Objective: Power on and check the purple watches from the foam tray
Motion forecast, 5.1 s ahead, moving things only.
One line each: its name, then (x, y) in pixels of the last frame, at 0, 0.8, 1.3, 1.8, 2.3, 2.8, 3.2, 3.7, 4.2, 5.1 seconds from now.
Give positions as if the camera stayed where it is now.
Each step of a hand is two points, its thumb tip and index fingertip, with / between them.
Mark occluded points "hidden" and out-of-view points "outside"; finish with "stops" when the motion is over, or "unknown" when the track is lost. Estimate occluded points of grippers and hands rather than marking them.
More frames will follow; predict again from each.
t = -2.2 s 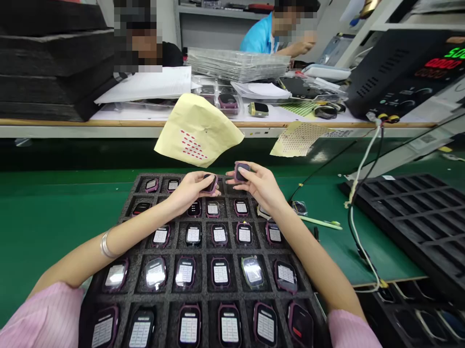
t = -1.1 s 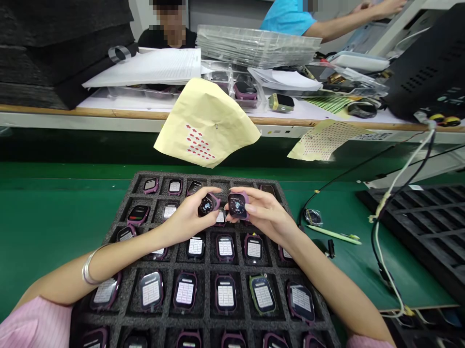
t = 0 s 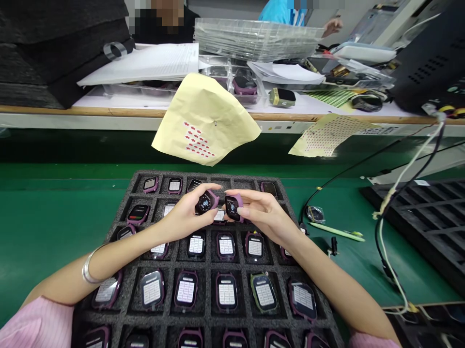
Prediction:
purple smartwatch: (233, 207) (235, 211) (234, 202) (236, 204) (237, 206) (239, 200) (246, 189) stops
purple smartwatch: (268, 187) (268, 187) (268, 187) (268, 187) (268, 187) (268, 187) (268, 187) (267, 186) (234, 201) (237, 210)
left hand: (217, 209)/(222, 190) (215, 210)/(220, 192) (210, 202)/(216, 188) (212, 207)/(219, 191) (218, 205)/(220, 193) (218, 199)/(219, 192) (221, 208)/(219, 193) (215, 211)/(217, 191) (214, 209)/(216, 190) (212, 215)/(218, 198)
right hand: (237, 209)/(226, 192) (240, 213)/(230, 194) (238, 204)/(230, 186) (239, 207)/(232, 188) (242, 201)/(232, 191) (237, 209)/(234, 181) (260, 187)/(258, 184) (264, 179)/(264, 178) (244, 195)/(231, 179) (245, 211)/(235, 193)

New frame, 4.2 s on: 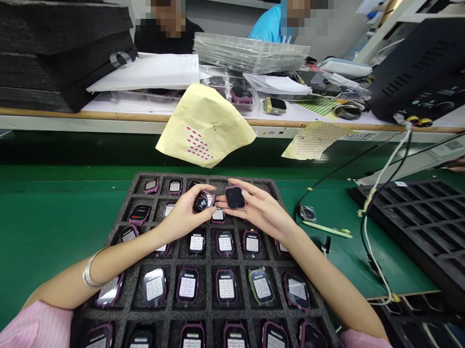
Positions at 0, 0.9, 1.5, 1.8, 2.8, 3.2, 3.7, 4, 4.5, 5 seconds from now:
purple smartwatch: (203, 201) (204, 205) (207, 210) (205, 209) (208, 202) (210, 204) (212, 206) (207, 206) (206, 210) (206, 212)
purple smartwatch: (235, 197) (237, 205) (238, 207) (237, 207) (233, 206) (236, 206) (238, 208) (232, 205) (237, 213) (239, 213)
left hand: (214, 208)/(216, 190) (212, 213)/(218, 198) (215, 219)/(224, 199) (212, 218)/(222, 199) (217, 212)/(215, 188) (210, 210)/(216, 192) (216, 213)/(220, 195) (221, 214)/(218, 197) (217, 220)/(220, 204) (214, 220)/(223, 205)
right hand: (242, 193)/(230, 180) (243, 208)/(234, 192) (242, 212)/(233, 195) (242, 212)/(234, 196) (239, 205)/(231, 193) (239, 207)/(229, 188) (236, 210)/(229, 188) (238, 209)/(231, 184) (239, 220)/(231, 200) (240, 220)/(234, 203)

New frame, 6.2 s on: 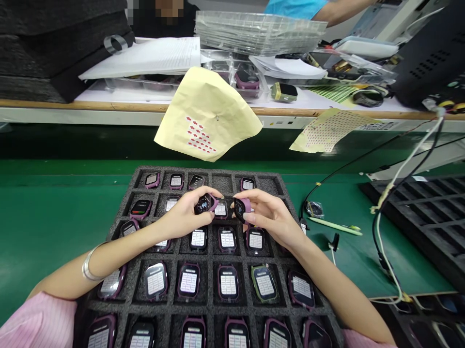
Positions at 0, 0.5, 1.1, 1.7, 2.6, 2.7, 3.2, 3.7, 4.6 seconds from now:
purple smartwatch: (205, 204) (205, 204) (213, 202) (214, 203) (215, 204) (215, 204) (213, 200) (205, 199) (205, 202)
left hand: (211, 213)/(222, 198) (212, 213)/(223, 196) (213, 206)/(221, 189) (216, 208)/(224, 190) (223, 202)/(226, 193) (224, 203)/(226, 193) (220, 201)/(223, 189) (212, 207)/(219, 193) (212, 210)/(219, 194)
right hand: (243, 215)/(236, 197) (245, 217)/(238, 198) (241, 206)/(230, 187) (241, 207)/(232, 188) (243, 201)/(233, 191) (243, 200)/(234, 191) (245, 200)/(237, 187) (242, 202)/(234, 186) (240, 202)/(233, 187)

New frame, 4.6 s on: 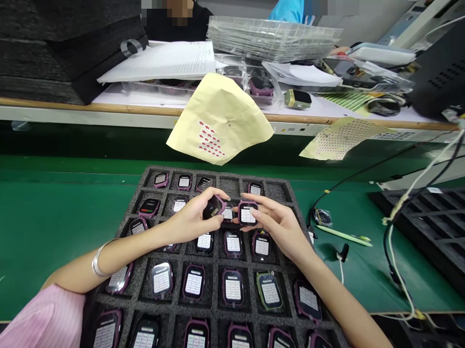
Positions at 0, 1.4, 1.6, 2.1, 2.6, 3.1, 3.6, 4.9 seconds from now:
purple smartwatch: (214, 207) (213, 203) (217, 202) (221, 205) (226, 210) (236, 221) (237, 221) (240, 228)
left hand: (221, 216)/(228, 200) (224, 213)/(226, 193) (224, 213)/(225, 192) (221, 212)/(230, 192) (233, 228)/(235, 195) (242, 244)/(248, 208) (242, 246)/(247, 207) (243, 249)/(248, 213)
right hand: (250, 209)/(242, 193) (252, 205)/(242, 193) (253, 205)/(242, 193) (252, 205)/(242, 193) (246, 213)/(236, 199) (246, 222)/(224, 220) (249, 221)/(225, 217) (250, 233)/(229, 221)

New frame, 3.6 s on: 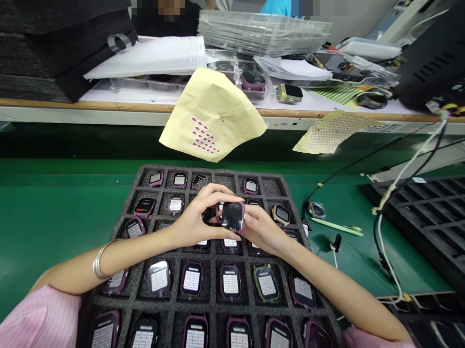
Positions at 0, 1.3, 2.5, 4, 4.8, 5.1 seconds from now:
purple smartwatch: (232, 216) (236, 222) (236, 223) (230, 215) (236, 224) (236, 225)
left hand: (238, 240)/(242, 202) (239, 243)/(244, 208) (239, 247)/(244, 209) (230, 223)/(234, 200) (238, 243)/(242, 207) (238, 242)/(243, 208)
right hand: (244, 215)/(221, 213) (245, 227)/(225, 217) (244, 229)/(222, 215) (230, 215)/(223, 205) (246, 229)/(228, 219) (245, 230)/(226, 220)

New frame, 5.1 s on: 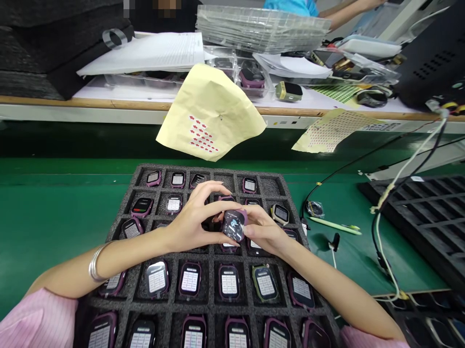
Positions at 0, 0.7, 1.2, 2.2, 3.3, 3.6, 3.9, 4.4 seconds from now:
purple smartwatch: (234, 225) (234, 225) (234, 224) (225, 211) (227, 213) (212, 198) (209, 201) (208, 199)
purple smartwatch: (226, 199) (228, 199) (227, 198) (235, 197) (235, 197) (246, 200) (246, 204) (246, 205)
left hand: (236, 242)/(241, 208) (235, 241)/(242, 207) (236, 242)/(241, 208) (226, 218)/(230, 198) (224, 221)/(231, 201) (224, 214)/(217, 187) (206, 207)/(219, 187) (218, 192)/(221, 185)
right hand: (243, 230)/(224, 220) (242, 233)/(224, 219) (244, 231)/(225, 222) (233, 219)/(226, 207) (235, 206)/(224, 206) (252, 192)/(246, 175) (245, 198)/(239, 185) (251, 193)/(239, 186)

